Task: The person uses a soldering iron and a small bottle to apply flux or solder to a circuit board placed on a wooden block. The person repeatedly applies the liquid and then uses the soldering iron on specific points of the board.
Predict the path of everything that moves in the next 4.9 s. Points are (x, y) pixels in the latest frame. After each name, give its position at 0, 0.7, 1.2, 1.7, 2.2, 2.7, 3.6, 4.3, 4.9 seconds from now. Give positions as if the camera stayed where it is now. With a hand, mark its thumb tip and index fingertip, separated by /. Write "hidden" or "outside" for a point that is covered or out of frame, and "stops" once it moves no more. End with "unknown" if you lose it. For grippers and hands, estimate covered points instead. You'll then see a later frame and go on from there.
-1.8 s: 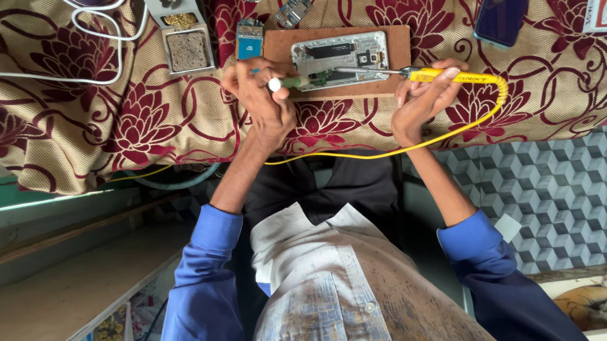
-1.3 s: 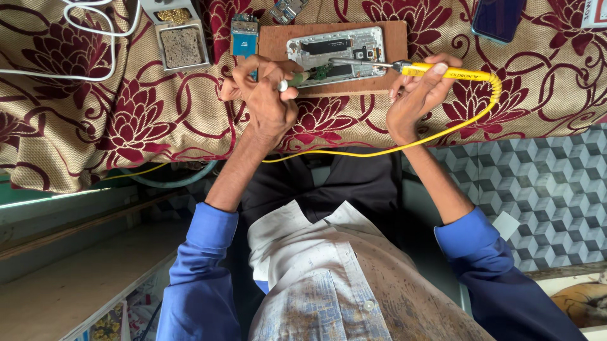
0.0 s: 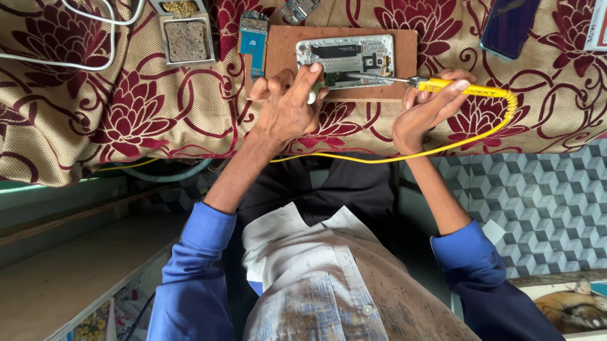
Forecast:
small tube with white cap: (312, 94) (311, 95) (312, 93) (310, 90) (308, 84) (299, 78) (310, 92) (320, 88) (319, 87)
left hand: (321, 89)/(315, 63) (321, 93)/(310, 68) (322, 89)/(310, 64) (320, 89)/(310, 72) (316, 86)/(301, 75) (308, 79)/(295, 60) (319, 89)/(314, 78) (329, 94)/(328, 71) (332, 92)/(324, 65)
right hand: (469, 85)/(450, 76) (467, 82)/(449, 75) (465, 77)/(447, 77) (473, 82)/(449, 78) (468, 83)/(447, 77) (453, 83)/(437, 73) (460, 87)/(440, 78) (460, 90)/(443, 76) (457, 98)/(445, 79)

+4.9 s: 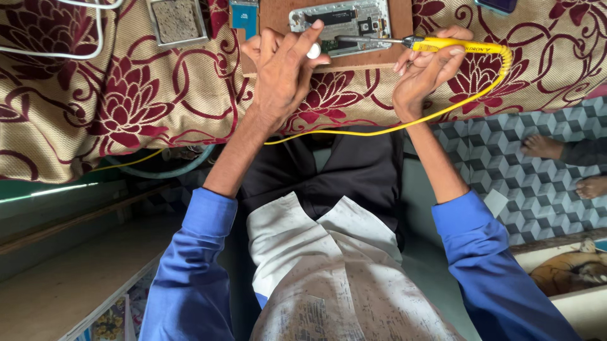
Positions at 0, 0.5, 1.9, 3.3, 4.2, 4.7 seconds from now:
yellow soldering iron: (425, 44) (421, 46) (427, 48) (457, 25) (434, 48) (421, 52)
small tube with white cap: (314, 49) (318, 51) (313, 46) (317, 44) (307, 35) (304, 32)
left hand: (327, 57)/(318, 23) (329, 54)/(322, 21) (330, 55)/(315, 18) (324, 52)/(315, 14) (320, 43)/(302, 15) (320, 38)/(299, 10)
right hand: (457, 54)/(443, 36) (459, 54)/(442, 34) (465, 53)/(449, 39) (493, 40)/(474, 19) (468, 59)/(455, 37) (449, 59)/(437, 44)

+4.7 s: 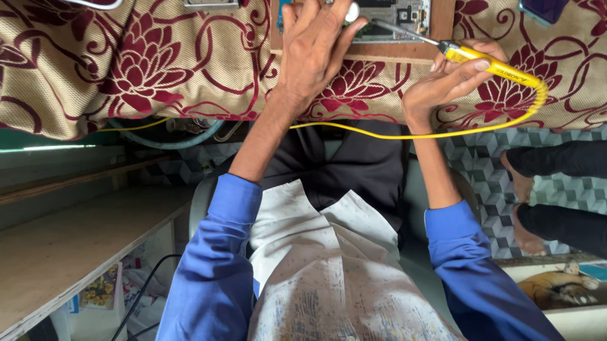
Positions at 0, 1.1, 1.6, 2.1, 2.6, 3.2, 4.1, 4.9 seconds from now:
yellow soldering iron: (459, 53) (459, 54) (458, 50) (457, 51) (459, 50) (454, 50) (451, 51) (446, 48)
right hand: (488, 65)/(476, 47) (492, 64)/(475, 49) (489, 57)/(476, 42) (491, 58)/(481, 41) (489, 59)/(479, 40) (486, 59)/(479, 39) (479, 57)/(473, 40) (474, 49)/(462, 41)

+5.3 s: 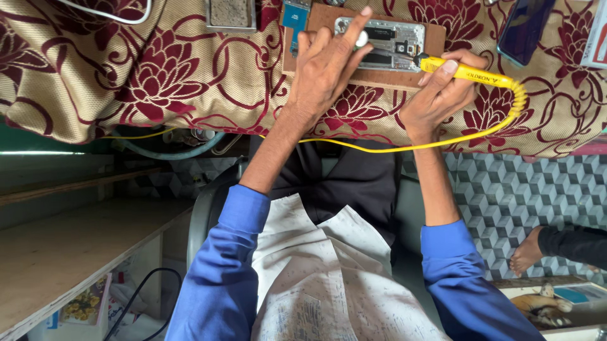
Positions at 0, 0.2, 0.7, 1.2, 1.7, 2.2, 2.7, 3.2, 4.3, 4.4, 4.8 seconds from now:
yellow soldering iron: (434, 65) (429, 55) (426, 17) (457, 46) (445, 53) (464, 66) (456, 75) (450, 80) stops
small tube with white cap: (360, 39) (362, 42) (361, 38) (357, 45) (354, 45) (348, 46) (343, 41) (340, 42) (356, 55) (356, 56) (358, 61)
left hand: (369, 50)/(364, 15) (370, 51)/(366, 16) (368, 50)/(365, 7) (359, 54)/(367, 15) (355, 56)/(362, 18) (348, 54)/(357, 23) (339, 47)/(352, 15) (343, 42)/(348, 16) (356, 60)/(363, 37) (357, 61)/(365, 39) (357, 68)/(367, 45)
right hand: (454, 61)/(442, 62) (438, 46)/(436, 47) (425, 5)/(426, 11) (487, 38)/(471, 36) (471, 43)/(458, 44) (492, 76)/(479, 59) (475, 88)/(472, 69) (473, 93)/(466, 76) (471, 90)/(457, 75) stops

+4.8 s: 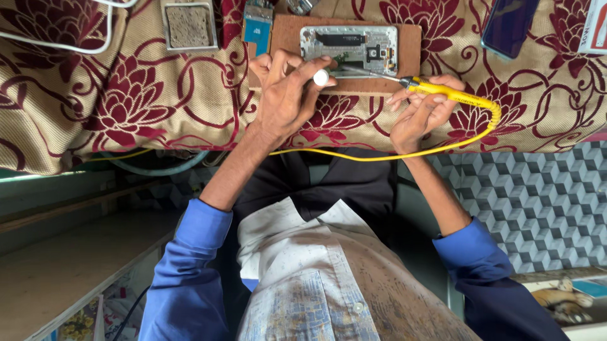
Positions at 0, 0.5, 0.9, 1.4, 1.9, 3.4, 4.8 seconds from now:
small tube with white cap: (322, 76) (321, 73) (320, 75) (319, 72) (303, 56) (307, 68) (307, 70)
small green circuit board: (338, 63) (337, 57) (334, 57) (331, 61) (325, 58) (335, 68) (337, 66)
left hand: (324, 82)/(326, 61) (318, 80)/(325, 49) (315, 77)/(325, 48) (319, 77)/(327, 51) (307, 67)/(305, 55) (302, 69)/(313, 58) (302, 67)/(315, 56)
right hand: (445, 97)/(438, 78) (438, 97)/(433, 78) (435, 96)/(430, 78) (427, 95)/(423, 78) (441, 95)/(441, 75) (442, 99)/(438, 80) (451, 99)/(441, 77)

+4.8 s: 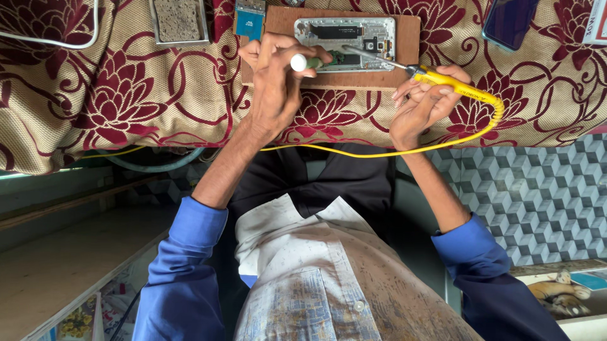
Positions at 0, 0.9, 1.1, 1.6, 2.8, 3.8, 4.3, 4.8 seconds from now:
right hand: (452, 91)/(442, 69) (458, 83)/(441, 73) (458, 81)/(443, 73) (461, 82)/(444, 76) (458, 80)/(442, 75) (458, 82)/(444, 75) (459, 81)/(444, 75) (451, 83)/(438, 71)

